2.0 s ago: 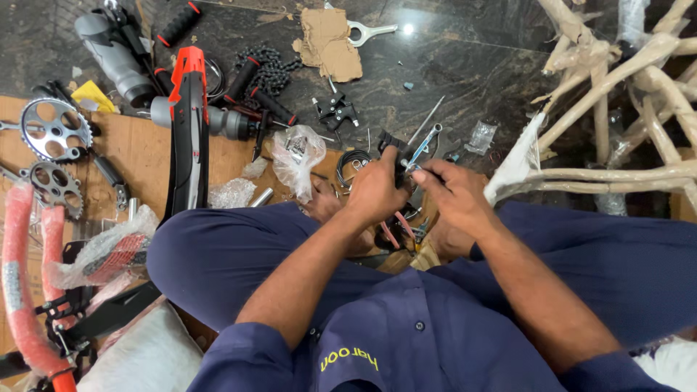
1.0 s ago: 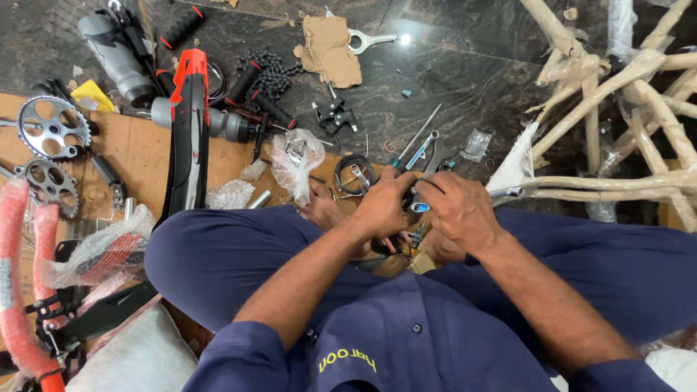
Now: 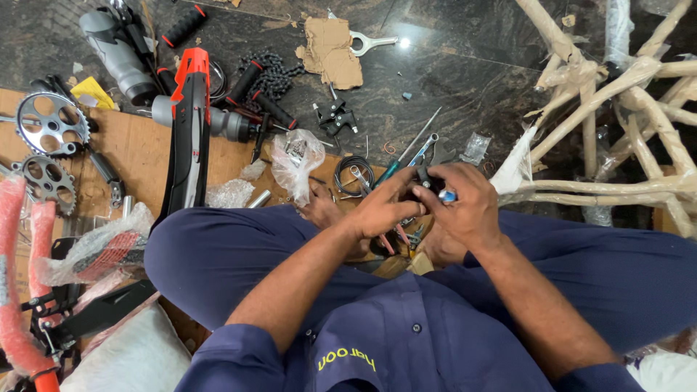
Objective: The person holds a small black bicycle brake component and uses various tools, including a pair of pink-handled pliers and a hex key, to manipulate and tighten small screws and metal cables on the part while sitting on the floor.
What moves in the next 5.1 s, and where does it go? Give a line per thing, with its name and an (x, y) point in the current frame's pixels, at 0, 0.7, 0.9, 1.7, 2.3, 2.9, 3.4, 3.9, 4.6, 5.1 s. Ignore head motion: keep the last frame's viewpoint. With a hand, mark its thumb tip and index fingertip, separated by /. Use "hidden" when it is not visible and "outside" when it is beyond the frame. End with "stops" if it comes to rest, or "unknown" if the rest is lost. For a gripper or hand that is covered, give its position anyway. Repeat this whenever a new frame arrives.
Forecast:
black brake caliper: (420, 183) (397, 173) (395, 172) (391, 168) (388, 164) (388, 166) (393, 166) (382, 150) (382, 149) (414, 156)
long silver ring spanner: (457, 200) (485, 209) (476, 160) (451, 188) (445, 191) (453, 181) (428, 178) (429, 175) (428, 169) (445, 182)
left hand: (422, 208)/(431, 173) (397, 157)/(409, 166) (407, 164)/(413, 171) (401, 156)/(403, 161) (400, 160)/(401, 161) (400, 159)/(400, 163) (397, 155)/(392, 163) (378, 136)/(364, 148) (362, 123)/(369, 146) (409, 166)/(391, 144)
right hand: (417, 190)/(432, 170) (430, 190)/(442, 191) (412, 190)/(423, 183) (405, 178)/(410, 170) (404, 178)/(409, 174) (400, 180)/(408, 178) (403, 169)/(406, 147) (403, 156)/(396, 146) (396, 157)/(398, 137) (432, 124)/(427, 141)

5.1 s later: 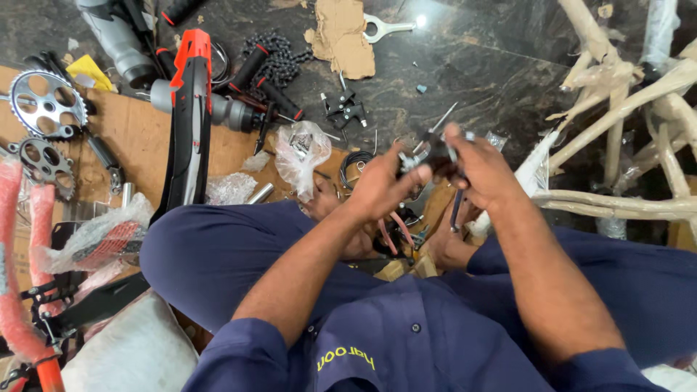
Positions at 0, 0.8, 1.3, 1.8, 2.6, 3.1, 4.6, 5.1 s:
black brake caliper: (429, 161) (419, 185) (422, 204) (420, 193) (408, 200) (294, 156) (313, 169) (313, 169)
black brake caliper: hidden hidden hidden hidden hidden hidden (427, 151) (415, 133)
long silver ring spanner: (460, 191) (499, 141) (499, 158) (477, 190) (466, 181) (409, 186) (448, 175) (448, 168)
left hand: (423, 173)/(406, 147) (417, 151)/(422, 171) (427, 161)/(431, 182) (417, 155)/(415, 177) (417, 160)/(421, 178) (329, 148)/(319, 142) (427, 135)/(430, 139) (427, 148)/(407, 140)
right hand: (452, 129)/(444, 146) (429, 190)/(450, 165) (437, 208)/(477, 158) (446, 194)/(472, 188) (435, 196)/(466, 181) (403, 193)/(408, 184) (424, 170)/(427, 161) (451, 174)/(446, 178)

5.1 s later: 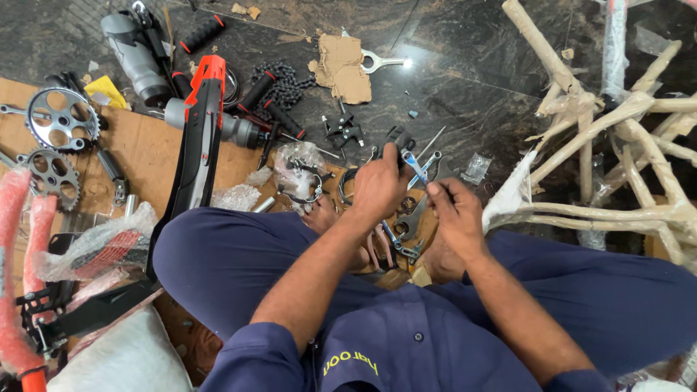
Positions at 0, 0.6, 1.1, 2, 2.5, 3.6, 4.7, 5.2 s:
black brake caliper: (399, 152) (418, 204) (425, 199) (423, 190) (414, 190) (404, 179) (399, 181) (412, 195)
long silver ring spanner: (430, 183) (499, 199) (448, 211) (471, 193) (494, 182) (452, 208) (434, 209) (450, 221)
left hand: (410, 165)/(392, 159) (411, 207)/(412, 194) (438, 220)/(433, 191) (422, 169)/(437, 178) (417, 168)/(424, 172) (420, 171)/(421, 174) (419, 170)/(405, 184) (401, 153)/(401, 179)
right hand: (433, 187)/(429, 192) (465, 212)/(482, 200) (442, 208)/(432, 191) (451, 187)/(452, 177) (433, 201)/(450, 193) (421, 187)/(416, 181) (413, 194)/(416, 199) (423, 204)/(424, 200)

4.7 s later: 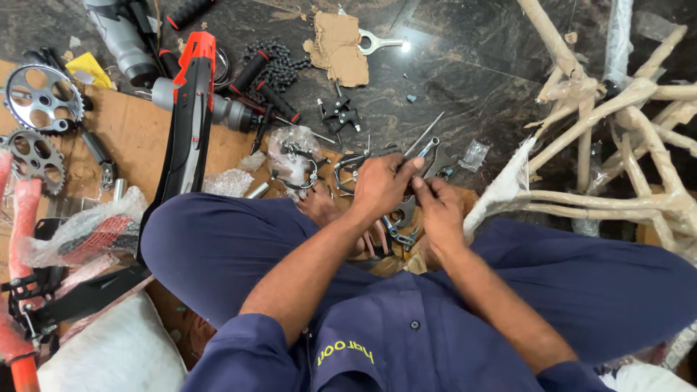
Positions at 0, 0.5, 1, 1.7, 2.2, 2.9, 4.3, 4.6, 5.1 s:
black brake caliper: (399, 167) (411, 182) (419, 164) (409, 162) (412, 189) (406, 189) (408, 161) (401, 162) (400, 161)
long silver ring spanner: (433, 196) (450, 209) (450, 188) (446, 198) (489, 209) (472, 205) (488, 181) (458, 188) (485, 158)
left hand: (419, 156)/(405, 170) (402, 138)/(401, 165) (426, 156)/(423, 150) (415, 191)/(411, 163) (415, 222)/(427, 185) (417, 222)/(415, 189) (415, 156)/(419, 162) (414, 155)/(412, 166) (418, 161)/(408, 163)
right hand: (413, 180)/(415, 186) (422, 191)/(423, 187) (418, 185)/(429, 174) (418, 184)/(421, 188) (432, 213)/(440, 201) (433, 208)/(428, 188) (428, 183)/(444, 183) (414, 179)/(426, 180) (422, 186)/(435, 181)

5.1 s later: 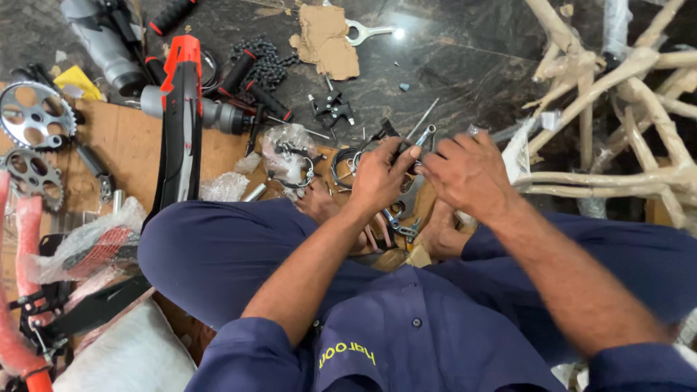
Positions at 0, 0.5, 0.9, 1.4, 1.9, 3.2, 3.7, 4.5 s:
black brake caliper: (399, 148) (403, 150) (407, 153) (404, 181) (392, 164) (392, 169) (377, 146) (356, 136)
long silver ring spanner: (488, 142) (495, 142) (464, 189) (444, 196) (481, 209) (424, 196) hidden hidden
left hand: (417, 148)/(408, 150) (427, 151)/(412, 158) (423, 147)/(410, 155) (393, 129)/(405, 120) (381, 120)/(405, 107) (399, 135)/(405, 139) (365, 104)/(379, 112) (335, 98)/(342, 97)
right hand: (422, 173)/(436, 168) (428, 174)/(440, 171) (427, 174)/(433, 171) (436, 156)/(427, 163) (427, 189)/(446, 180) (403, 192)/(411, 179) (409, 175)/(413, 170) (393, 169)/(385, 177)

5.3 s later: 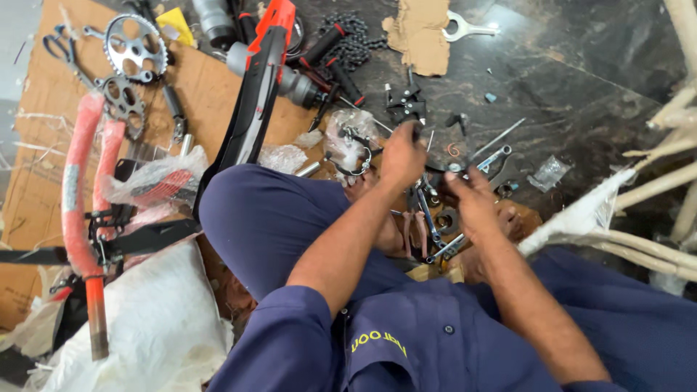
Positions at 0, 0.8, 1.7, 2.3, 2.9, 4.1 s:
black brake caliper: (433, 158) (317, 143) stops
black brake lever: (403, 102) (403, 102) (453, 149) (430, 150) (426, 145) (429, 103)
black brake lever: (415, 111) (415, 111) (467, 149) (534, 154) (418, 65) (418, 65)
teal-handled screwdriver: (482, 150) (482, 150) (482, 150) (482, 150) (482, 150) (450, 148)
left hand: (425, 139)/(419, 123) (413, 128)/(401, 108) (440, 177)/(440, 142) (423, 146)/(417, 129) (439, 147)/(434, 110) (427, 127)/(398, 62)
right hand: (450, 173)/(452, 163) (411, 208)/(416, 199) (448, 173)/(451, 149) (502, 157)/(506, 156) (440, 168)/(469, 168) (443, 189)/(452, 171)

